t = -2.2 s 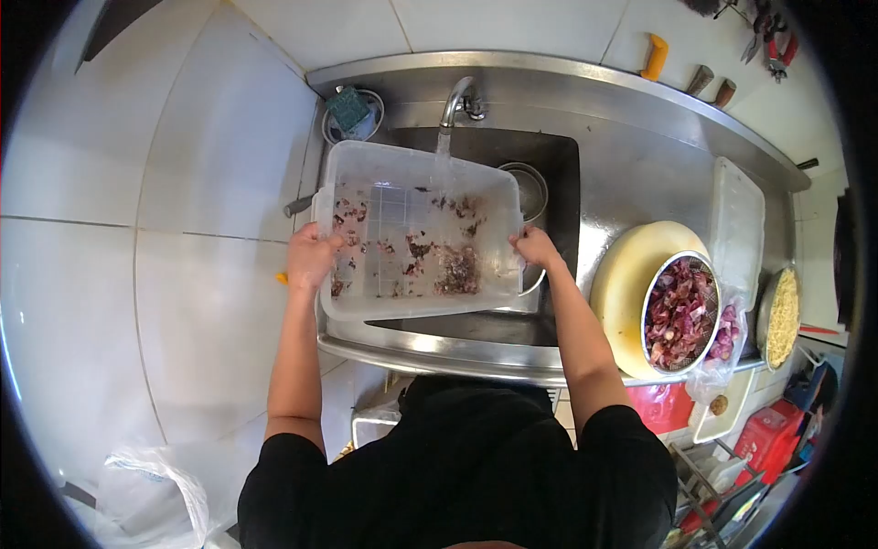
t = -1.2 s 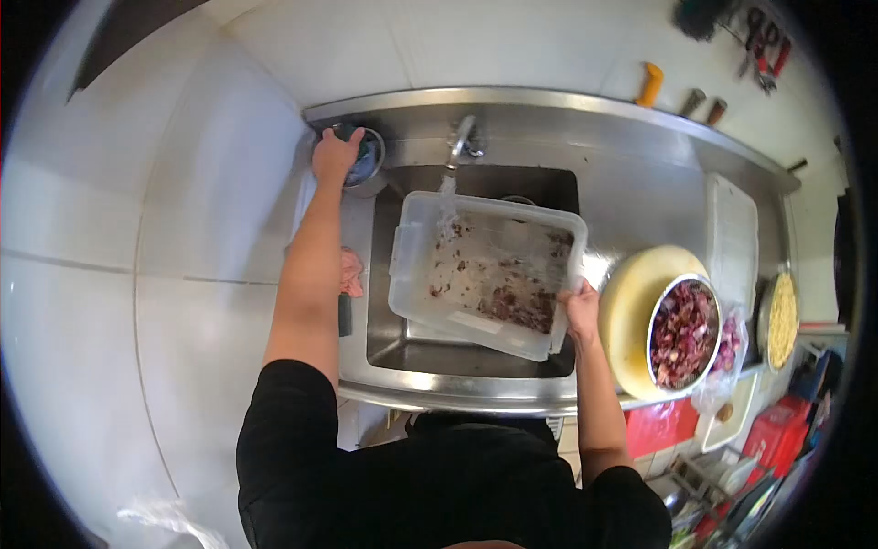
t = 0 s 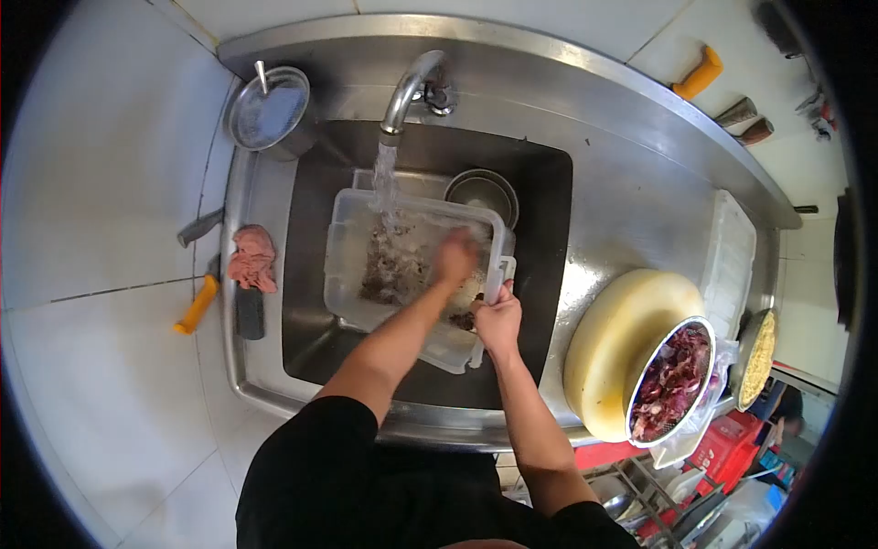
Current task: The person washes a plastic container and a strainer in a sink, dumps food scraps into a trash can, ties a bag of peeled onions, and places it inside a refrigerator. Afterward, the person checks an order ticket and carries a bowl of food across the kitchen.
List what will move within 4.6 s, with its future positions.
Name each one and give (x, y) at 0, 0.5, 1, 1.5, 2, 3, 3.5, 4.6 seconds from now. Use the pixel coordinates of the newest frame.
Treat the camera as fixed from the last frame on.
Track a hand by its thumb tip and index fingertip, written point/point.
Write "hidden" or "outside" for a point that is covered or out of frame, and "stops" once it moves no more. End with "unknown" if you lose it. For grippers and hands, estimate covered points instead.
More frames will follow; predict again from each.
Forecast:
clear plastic container: (417, 277) (425, 287) (424, 279) (428, 280) (426, 269) (423, 270) (422, 293) (447, 424)
green scouring sponge: (472, 239) (451, 255) (434, 267) (469, 300) (473, 292) (483, 277) (483, 281) hidden
left hand: (470, 242)/(465, 230) (486, 340)/(484, 326) (430, 279)/(428, 269) (456, 303)/(456, 291) (477, 309)/(484, 303) (472, 300)/(482, 287) (484, 300)/(495, 284) (389, 433)/(389, 414)
right hand: (478, 306)/(477, 295) (491, 307)/(491, 295) (491, 303)/(489, 291) (493, 302)/(493, 290) (496, 283)/(495, 271) (493, 289)/(493, 282) (502, 315)/(499, 302) (552, 538)/(568, 541)

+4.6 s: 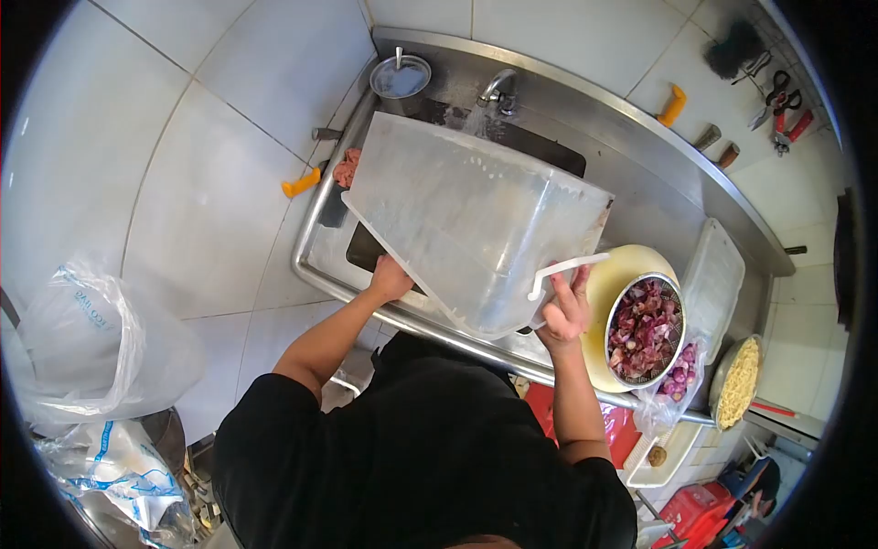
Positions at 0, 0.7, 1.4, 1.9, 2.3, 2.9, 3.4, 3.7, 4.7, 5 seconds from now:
clear plastic container: (473, 220) (464, 201) (465, 200) (469, 201) (462, 205) (465, 204) (465, 207) (467, 199) (468, 201) (466, 209)
green scouring sponge: hidden (447, 197) (445, 209) (488, 224) (487, 231) (486, 240) (470, 251) (441, 182) (512, 213) hidden
left hand: (416, 276)/(421, 260) (446, 197)/(440, 192) (449, 218)/(448, 205) (482, 234)/(486, 225) (484, 255)/(488, 254) (476, 246)/(484, 236) (463, 259)/(470, 250) (447, 193)/(443, 187) (514, 219)/(513, 211) (496, 262)/(497, 259)
right hand: (539, 293)/(552, 311) (507, 219)/(513, 212) (505, 222)/(508, 214) (507, 222)/(510, 218) (504, 225)/(505, 218) (506, 226)/(508, 220) (505, 231)/(507, 222) (506, 224)/(509, 216) (508, 231)/(515, 220) (507, 235)/(516, 222)

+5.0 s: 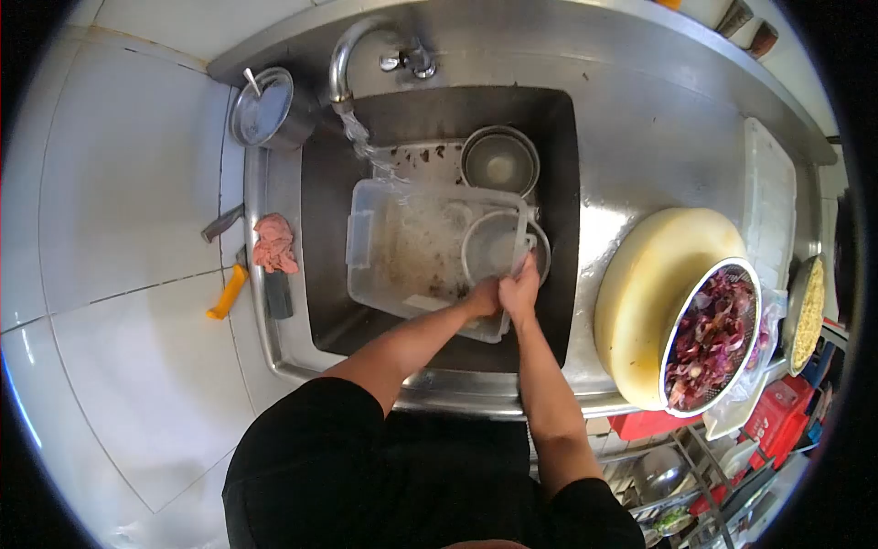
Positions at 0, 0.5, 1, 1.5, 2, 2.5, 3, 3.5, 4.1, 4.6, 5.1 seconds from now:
clear plastic container: (439, 257) (439, 260) (438, 260) (438, 258) (435, 255) (440, 249) (447, 245) (440, 246) (436, 251) (434, 284) (416, 354)
green scouring sponge: hidden hidden hidden (416, 257) (500, 209) (438, 210) (468, 214) (501, 218) (452, 288) (398, 246) (181, 151)
left hand: (507, 296)/(508, 288) (489, 315)/(490, 306) (389, 301)/(388, 294) (419, 258)/(415, 243) (504, 218)/(505, 210) (444, 216)/(436, 212) (446, 215)/(440, 201) (504, 231)/(502, 211) (450, 293)/(452, 286) (394, 256)/(398, 242) (163, 141)/(177, 129)
right hand: (509, 275)/(517, 247) (515, 266)/(518, 244) (510, 268)/(516, 242) (524, 247)/(517, 247) (523, 241)/(514, 241) (517, 237)/(518, 235) (523, 236)/(526, 232) (518, 236)/(519, 238) (507, 245)/(517, 237) (501, 313)/(507, 281) (490, 448)/(494, 455)

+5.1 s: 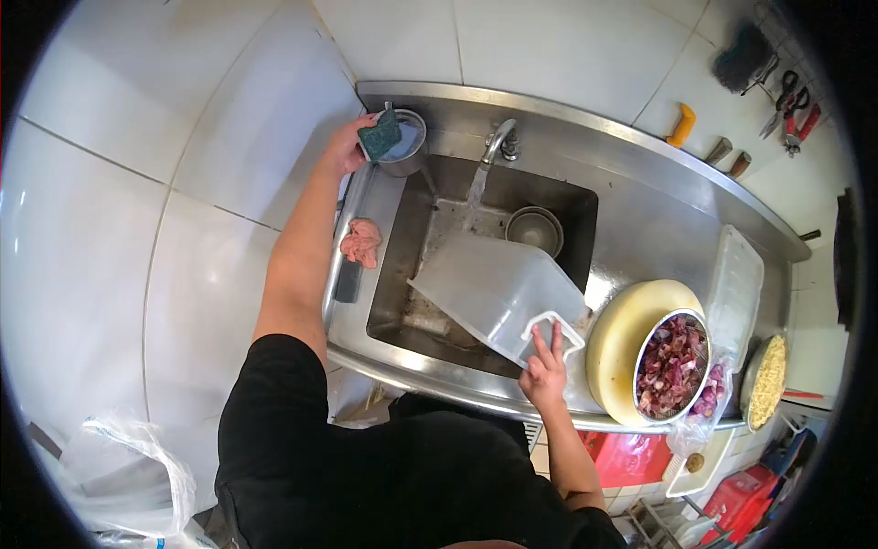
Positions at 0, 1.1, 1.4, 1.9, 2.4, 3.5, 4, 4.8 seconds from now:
clear plastic container: (498, 295) (483, 259) (484, 248) (482, 280) (483, 258) (444, 298) (426, 269) (393, 285)
left hand: (373, 121)/(381, 120) (476, 182)/(481, 187) (468, 197)/(468, 204) (421, 268)/(406, 268) (410, 238)/(402, 239) (491, 370)/(491, 365) (486, 365)/(479, 369) (411, 490)/(400, 507)
right hand: (531, 366)/(535, 368) (505, 219)/(508, 215) (471, 199)/(483, 176) (530, 234)/(555, 219) (552, 243)/(564, 240) (510, 274)/(501, 271) (512, 269)/(498, 274) (470, 304)/(478, 289)

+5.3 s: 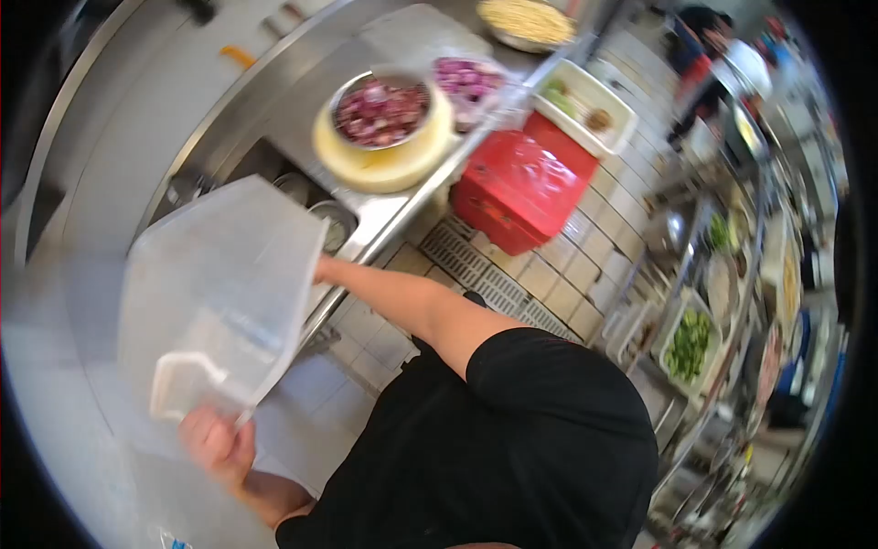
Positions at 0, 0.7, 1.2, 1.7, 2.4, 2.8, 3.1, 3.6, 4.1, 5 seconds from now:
clear plastic container: (222, 295) (592, 206) (585, 179) (555, 128) (546, 145) stops
round metal strainer: (380, 110) (380, 110) (380, 110) (380, 110) (357, 299) (426, 447) (432, 428) (439, 430) (440, 437) (256, 243)
pile of red onion peels: (380, 111) (380, 111) (380, 111) (380, 111) (359, 309) (426, 458) (439, 427) (429, 436) (429, 436) hidden
left hand: (241, 417)/(233, 430) (612, 189)/(600, 189) (482, 11)/(473, 19) (306, 65)/(313, 87) (366, 367)/(356, 359) (445, 478)/(443, 477) (439, 447)/(437, 447) (441, 450)/(435, 450) (446, 475)/(445, 473) (258, 286)/(255, 285)
right hand: (280, 267)/(282, 262) (662, 245)/(658, 242) (638, 207)/(637, 207) (611, 149)/(621, 147) (576, 176)/(573, 163) (565, 251)/(559, 240) (539, 299)/(522, 296) (554, 333)/(549, 328) (533, 326)/(528, 318) (444, 220)/(441, 219)

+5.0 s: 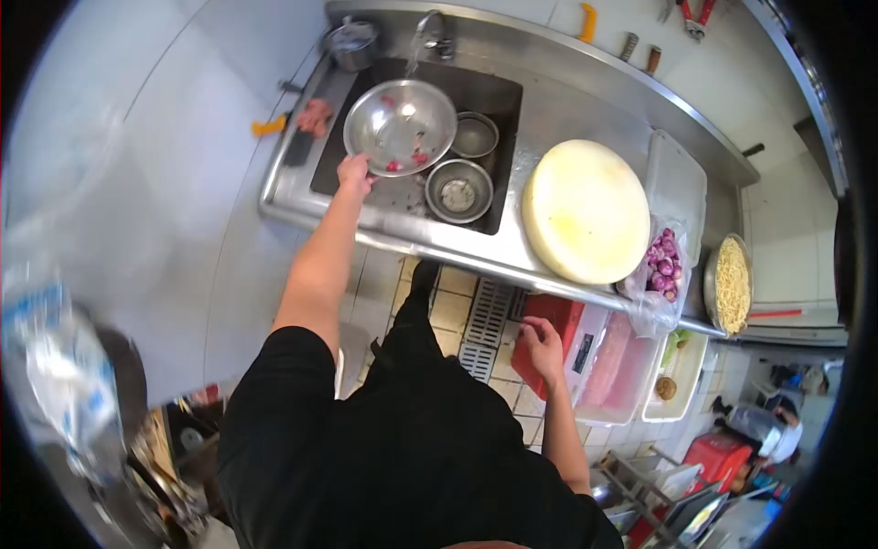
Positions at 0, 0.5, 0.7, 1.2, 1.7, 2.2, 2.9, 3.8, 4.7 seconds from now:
clump of dark food scraps: hidden (415, 158) (415, 158) (414, 152) (413, 147) (412, 142) (349, 188) hidden hidden
chrome faucet handle: (443, 47) (443, 47) (443, 47) (443, 47) (443, 47) (443, 47) (443, 47) (443, 47) (449, 20)
left hand: (368, 158)/(366, 153) (370, 119)/(371, 123) (410, 142)/(405, 139) (427, 144)/(429, 136) (418, 148)/(423, 140) (414, 150)/(413, 151) (348, 181)/(349, 176) (398, 60)/(403, 60) (445, 20)/(449, 10)
right hand: (528, 327)/(526, 322) (499, 154)/(498, 153) (495, 160)/(497, 160) (491, 162)/(493, 160) (489, 158)/(491, 157) (487, 164)/(489, 163) (493, 212)/(495, 214) (490, 187)/(493, 188) (551, 178)/(555, 178)

